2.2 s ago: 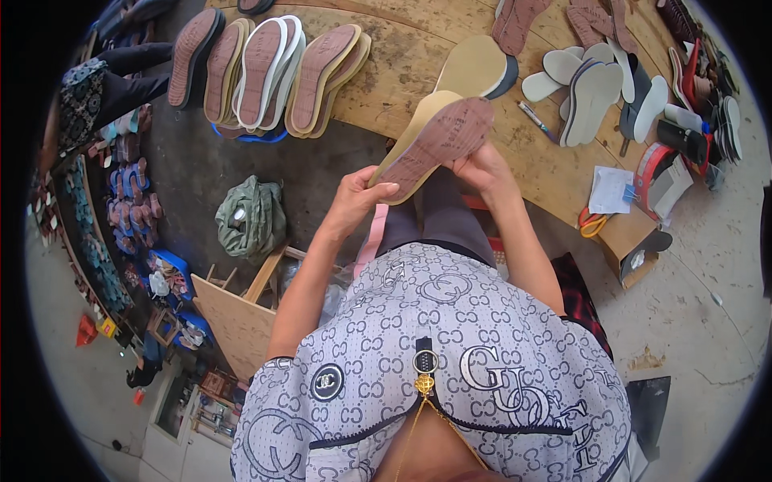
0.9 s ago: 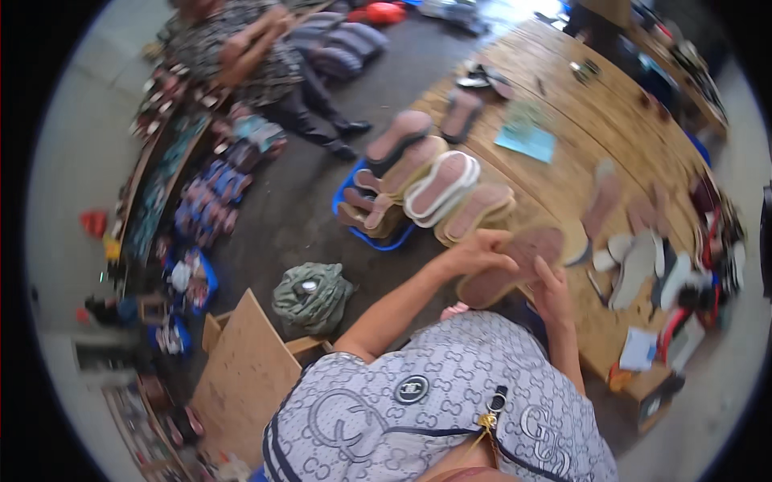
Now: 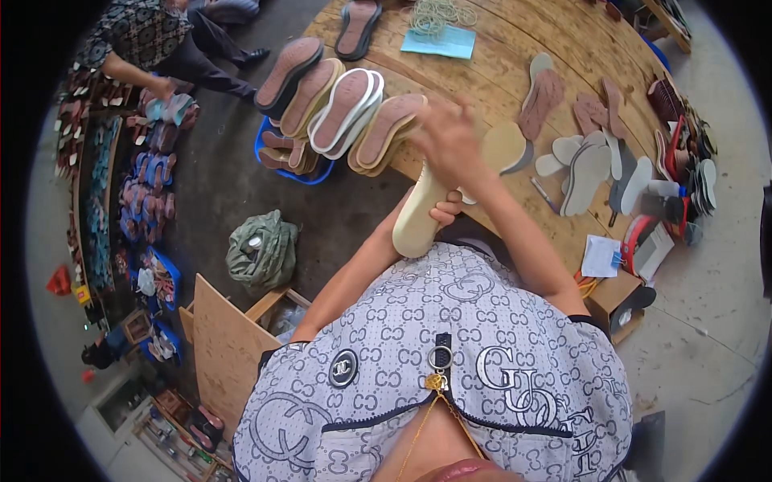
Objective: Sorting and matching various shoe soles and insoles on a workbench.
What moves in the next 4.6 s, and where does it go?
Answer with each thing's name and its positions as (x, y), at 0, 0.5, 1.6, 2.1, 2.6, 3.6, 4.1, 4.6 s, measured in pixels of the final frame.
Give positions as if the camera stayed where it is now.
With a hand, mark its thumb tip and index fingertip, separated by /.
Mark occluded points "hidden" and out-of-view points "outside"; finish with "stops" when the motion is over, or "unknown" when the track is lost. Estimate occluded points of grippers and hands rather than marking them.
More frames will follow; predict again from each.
tan sole with pink insole: (425, 207) (390, 124) stops
tan sole: (501, 148) (490, 161) (480, 160) (482, 161) (479, 163) (468, 167) (468, 168) (465, 187)
pink insole: (542, 102) (542, 102) (548, 86) (559, 84) (581, 96) (489, 152) (492, 155) (475, 188)
left hand: (432, 174)/(449, 184) (391, 129)/(375, 109) (463, 188)/(465, 189) (463, 189)/(465, 190) (456, 190)/(463, 194) (450, 188)/(462, 187) (460, 191)/(465, 189) (428, 218)/(432, 209)
right hand: (429, 126)/(434, 103) (476, 194)/(482, 189) (530, 100)/(554, 102) (559, 106)/(572, 97) (559, 113)/(586, 112) (481, 170)/(487, 168) (482, 181)/(489, 177) (496, 179)/(479, 173)

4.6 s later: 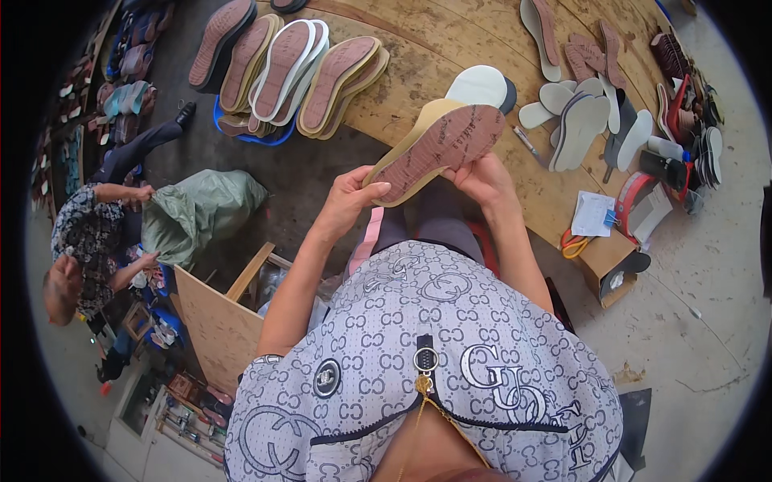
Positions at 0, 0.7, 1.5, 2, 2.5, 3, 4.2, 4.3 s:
tan sole: (429, 145) (410, 182) (366, 148) (335, 85) (336, 79) (331, 73) stops
pink insole: (437, 152) (411, 189) (352, 104) (332, 76) (332, 71) (329, 64) (325, 73) (325, 73)
white sole: (476, 88) (476, 88) (476, 88) (467, 108) (461, 109) (475, 100) (442, 116) (442, 116)
left hand: (388, 185)/(393, 172) (395, 195)/(403, 181) (374, 132)/(393, 154) (332, 78)/(323, 54) (340, 116)/(310, 79) (344, 97)/(318, 66) (541, 163)/(543, 139) (542, 163)/(543, 140)
right hand: (470, 131)/(448, 124) (480, 156)/(444, 145) (438, 13)/outside (442, 147)/(452, 138) (443, 141)/(447, 140) (486, 115)/(486, 114) (553, 138)/(574, 144) (552, 139)/(573, 144)

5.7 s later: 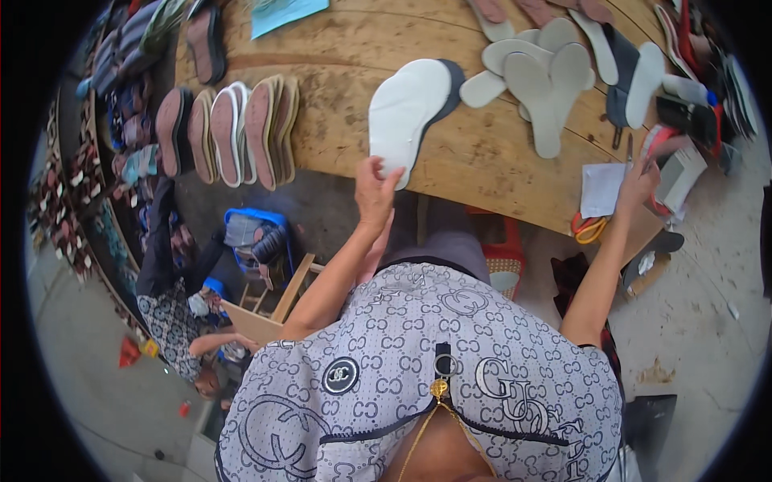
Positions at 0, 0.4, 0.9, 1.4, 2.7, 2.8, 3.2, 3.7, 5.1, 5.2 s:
white sole: (398, 127) (407, 131) (384, 151) (386, 155) (357, 221) (357, 220) (335, 207) (275, 225) (329, 122) (329, 122)
pink insole with grey back: (661, 147) (449, 121) (389, 146) (389, 149) (355, 229) (355, 227) (330, 212) (271, 227) (328, 121) (328, 121)
white sole: hidden (417, 90) (417, 90) (417, 90) (417, 90) (417, 90) hidden hidden (409, 114) (411, 115)
left hand: (401, 169)/(381, 162) (389, 179)/(384, 177) (372, 189)/(386, 181) (374, 196)/(381, 182) (345, 248)/(353, 226) (342, 249)/(350, 225) (319, 242)/(315, 219) (255, 265)/(240, 244) (355, 164)/(353, 154) (369, 163)/(370, 154)
right hand: (638, 156)/(650, 158) (435, 139)/(442, 126) (394, 151)/(392, 143) (409, 166)/(413, 167) (384, 188)/(358, 188) (389, 183)/(359, 186) (350, 173)/(329, 167) (235, 214)/(234, 204) (404, 153)/(407, 149) (405, 149)/(410, 146)

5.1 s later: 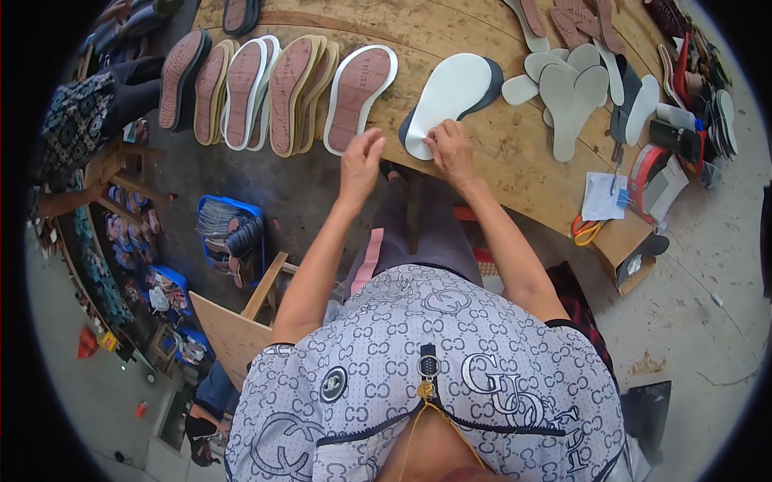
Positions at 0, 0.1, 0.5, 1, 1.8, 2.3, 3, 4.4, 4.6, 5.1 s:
white sole: (446, 101) (448, 102) (456, 86) (441, 112) (420, 140) (423, 144) (402, 200) (358, 97) (362, 89) (366, 89)
pink insole with grey back: (560, 108) (560, 108) (560, 108) (562, 90) (433, 134) (438, 147) (402, 202) (361, 100) (365, 88) (370, 82)
left hand: (383, 142)/(378, 133) (395, 144)/(395, 136) (404, 109)/(433, 116) (418, 152)/(420, 148) (397, 168)/(414, 165) (403, 190)/(409, 178) (385, 222)/(392, 220) (359, 93)/(349, 79) (366, 110)/(349, 88) (378, 129)/(372, 102)
right hand: (429, 141)/(433, 136) (431, 137)/(437, 134) (464, 113)/(475, 112) (560, 120)/(570, 106) (434, 137)/(436, 124) (449, 137)/(427, 138) (447, 165)/(418, 162) (474, 154)/(467, 158) (429, 151)/(441, 140) (433, 139)/(438, 135)

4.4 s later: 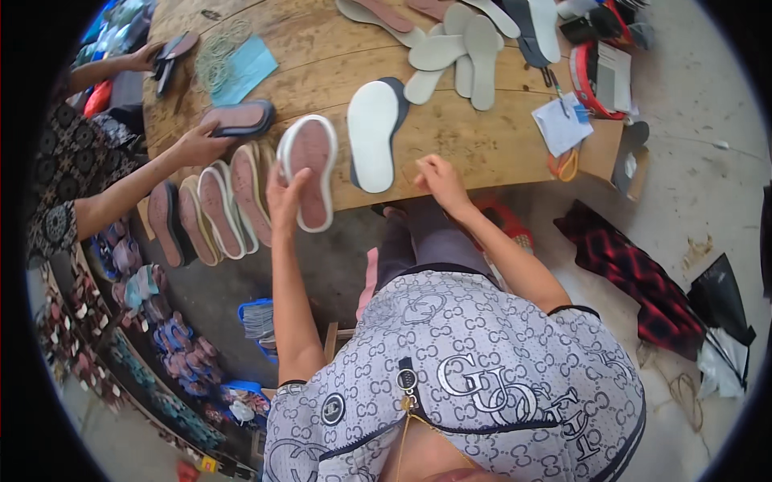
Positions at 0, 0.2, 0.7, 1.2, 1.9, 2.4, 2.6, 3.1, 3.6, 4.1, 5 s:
pink insole with grey back: (311, 172) (311, 161) (310, 155) (311, 164) stops
white sole: (372, 135) (372, 135) (379, 133) (374, 126) (383, 128) (365, 125) (380, 140) (379, 146) (375, 150) (369, 170) (377, 185)
pink insole with grey back: (482, 60) (482, 60) (482, 60) (482, 60) (482, 60) (482, 60) (482, 60) (479, 46) (400, 125) (376, 161) (387, 182)
left hand: (303, 171)/(292, 163) (318, 179)/(296, 169) (335, 189)/(317, 171) (370, 182)/(358, 169) (380, 200)/(364, 189) (391, 169)/(376, 154) (359, 168)/(386, 160) (369, 183)/(370, 183) (372, 195)/(379, 189) (362, 204)/(375, 193) (372, 234)/(374, 226)
right hand: (420, 163)/(418, 169) (387, 182)/(390, 167) (384, 170)/(387, 164) (380, 161)/(380, 158) (384, 140)/(389, 138) (377, 106)/(374, 103) (387, 173)/(385, 164) (475, 70)/(492, 54) (407, 125)/(404, 114) (382, 160)/(379, 150) (395, 162)/(378, 165)

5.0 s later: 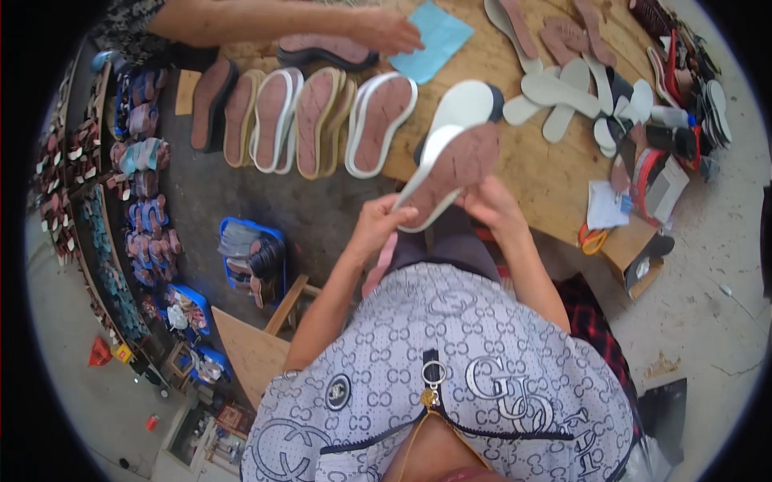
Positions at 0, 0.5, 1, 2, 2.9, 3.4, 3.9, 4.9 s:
white sole: (437, 171) (437, 167) (444, 184) (374, 160) (372, 124) stops
pink insole with grey back: (449, 174) (444, 172) (444, 186) (380, 148) (370, 123) stops
white sole: (464, 106) (464, 106) (464, 106) (458, 124) (487, 92) (448, 149) (443, 155) (423, 166)
pink insole with grey back: (558, 94) (558, 94) (558, 94) (558, 94) (558, 94) (551, 92) (553, 94) (436, 158)
grey-backed insole: (564, 108) (564, 108) (564, 108) (564, 108) (564, 108) (564, 108) (571, 104) (550, 94)
left hand: (413, 212)/(417, 206) (409, 205)/(413, 197) (430, 204)/(435, 196) (373, 133)/(392, 143) (444, 155)/(432, 148) (432, 179)/(434, 176) (429, 196)/(429, 194) (408, 195)/(423, 191)
right hand: (467, 160)/(448, 154) (483, 155)/(454, 146) (488, 155)/(463, 149) (454, 107)/(462, 96) (474, 112)/(481, 111) (565, 107)/(574, 87) (571, 112)/(581, 94) (438, 164)/(437, 149)

